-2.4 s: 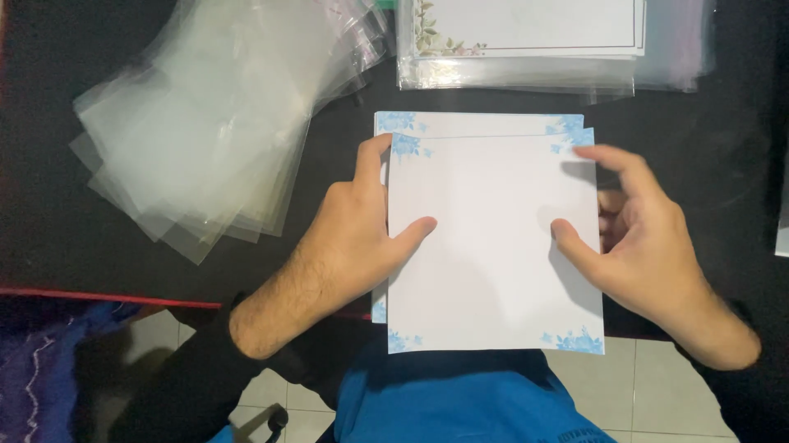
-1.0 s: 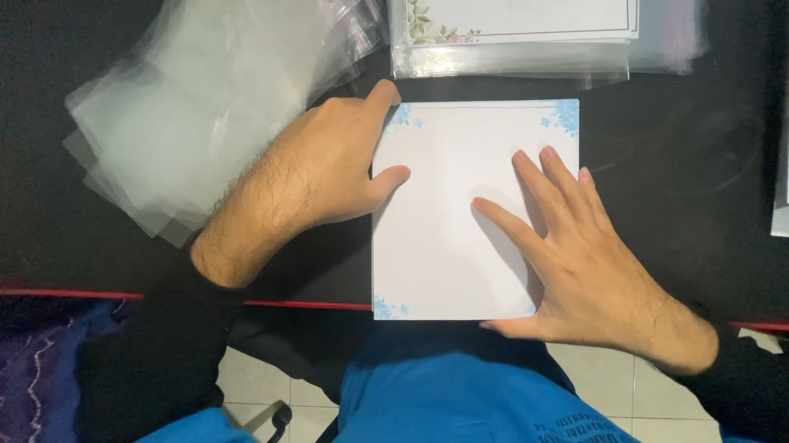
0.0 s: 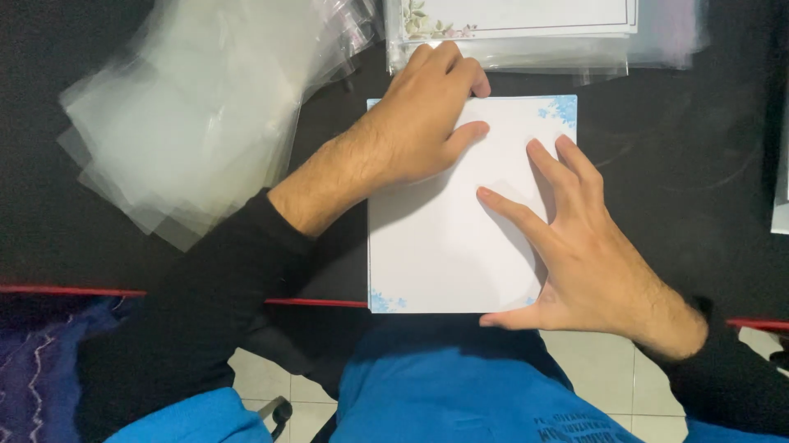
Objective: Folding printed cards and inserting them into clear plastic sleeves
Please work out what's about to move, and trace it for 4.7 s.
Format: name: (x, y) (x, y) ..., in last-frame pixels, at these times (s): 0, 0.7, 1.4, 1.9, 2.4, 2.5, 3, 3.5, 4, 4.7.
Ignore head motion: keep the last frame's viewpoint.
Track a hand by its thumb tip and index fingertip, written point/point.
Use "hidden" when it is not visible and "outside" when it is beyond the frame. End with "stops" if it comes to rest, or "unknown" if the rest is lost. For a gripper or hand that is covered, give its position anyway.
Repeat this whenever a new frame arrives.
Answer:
left hand: (482, 128)/(482, 94) (483, 191)/(492, 123) (469, 278)/(474, 263) (470, 274)/(466, 279) (492, 313)/(469, 277) (481, 304)/(468, 275) (469, 286)/(470, 287) (469, 289)/(463, 303) (471, 299)/(461, 317) (465, 294)/(453, 322)
right hand: (488, 330)/(483, 196) (479, 325)/(485, 190) (488, 271)/(493, 181) (471, 203)/(449, 47) (455, 148)/(442, 78) (452, 210)/(418, 145) (455, 211)/(423, 148) (454, 131)/(432, 58) (454, 99)/(435, 31) (458, 221)/(431, 147)

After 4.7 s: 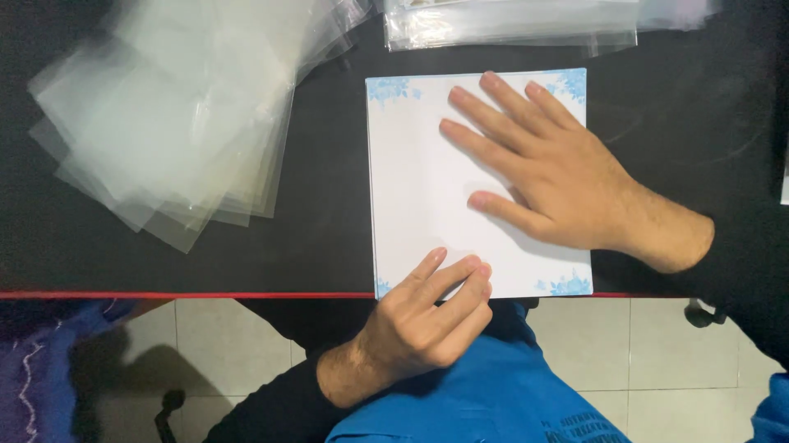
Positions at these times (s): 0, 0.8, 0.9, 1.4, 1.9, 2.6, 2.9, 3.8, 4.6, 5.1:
left hand: (485, 278)/(472, 308) (488, 280)/(478, 299) (490, 279)/(480, 298) (498, 298)/(487, 290) (459, 188)/(480, 125) (496, 170)/(479, 79) (486, 137)/(468, 88) (469, 51)/outside outside/(452, 22) outside
right hand: (473, 203)/(442, 125) (501, 295)/(470, 225) (496, 276)/(472, 199) (474, 209)/(472, 106) (465, 260)/(487, 96) (488, 324)/(500, 163) (488, 347)/(496, 202) (484, 312)/(503, 208) (645, 34)/(653, 21) outside

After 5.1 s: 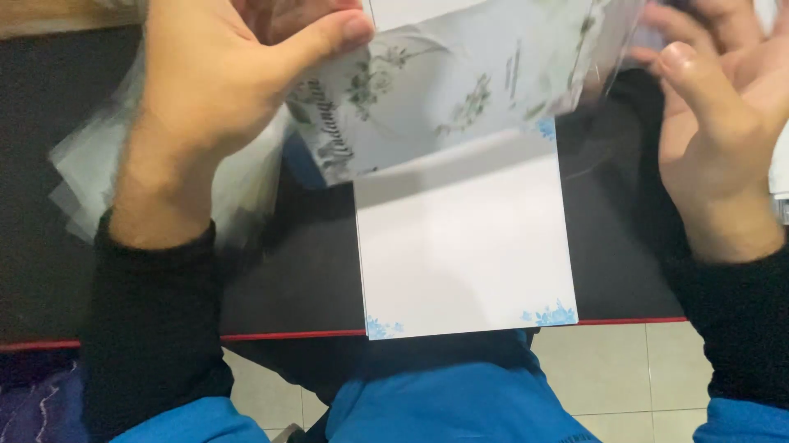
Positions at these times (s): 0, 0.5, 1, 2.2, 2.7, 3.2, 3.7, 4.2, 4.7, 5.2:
folded floral invitation card: (444, 96) (390, 178) (396, 184) hidden hidden (501, 127) (507, 153) (482, 198) (473, 234) (472, 229)
clear plastic sleeve: (462, 84) (416, 166) (423, 176) hidden hidden hidden hidden hidden hidden hidden
left hand: (361, 27)/outside (338, 173)/(371, 92) (353, 172)/(383, 131) unknown
right hand: (666, 58)/outside (554, 136)/(549, 122) (549, 163)/(518, 160) unknown

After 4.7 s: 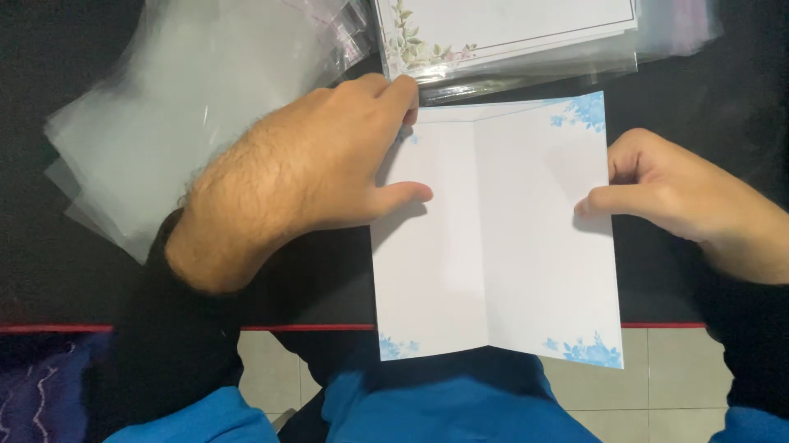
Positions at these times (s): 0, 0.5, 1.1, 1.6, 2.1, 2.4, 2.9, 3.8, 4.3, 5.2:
folded floral invitation card: (487, 230) (485, 225) (488, 219) (482, 218) stops
left hand: (424, 201)/(401, 126) (443, 192)/(448, 104) (443, 188)/(448, 102) (442, 180)/(459, 94) (444, 179)/(469, 112) (444, 319)/(408, 181) (429, 360)/(415, 242) (513, 305)/(501, 205) (517, 314)/(489, 240) (491, 305)/(476, 335)
right hand: (576, 212)/(571, 233) (570, 204)/(568, 228) (569, 223)/(637, 119) (526, 353)/(537, 224) (532, 349)/(539, 225) (531, 350)/(535, 225) (535, 346)/(538, 227) (511, 245)/(536, 221) (459, 174)/(522, 164) (463, 122)/(526, 165)

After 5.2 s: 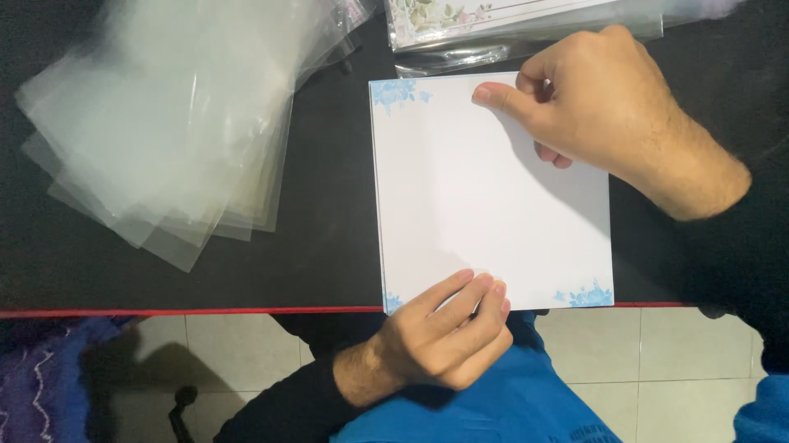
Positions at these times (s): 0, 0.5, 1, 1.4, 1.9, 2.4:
left hand: (509, 287)/(492, 317) (507, 288)/(489, 313) (508, 284)/(488, 317) (506, 287)/(484, 321) (530, 320)/(497, 306) (487, 231)/(498, 157)
right hand: (477, 91)/(544, 138) (482, 259)/(531, 138) (475, 112)/(554, 34) (500, 51)/(554, 61) (475, 254)/(472, 146) (475, 265)/(495, 138)

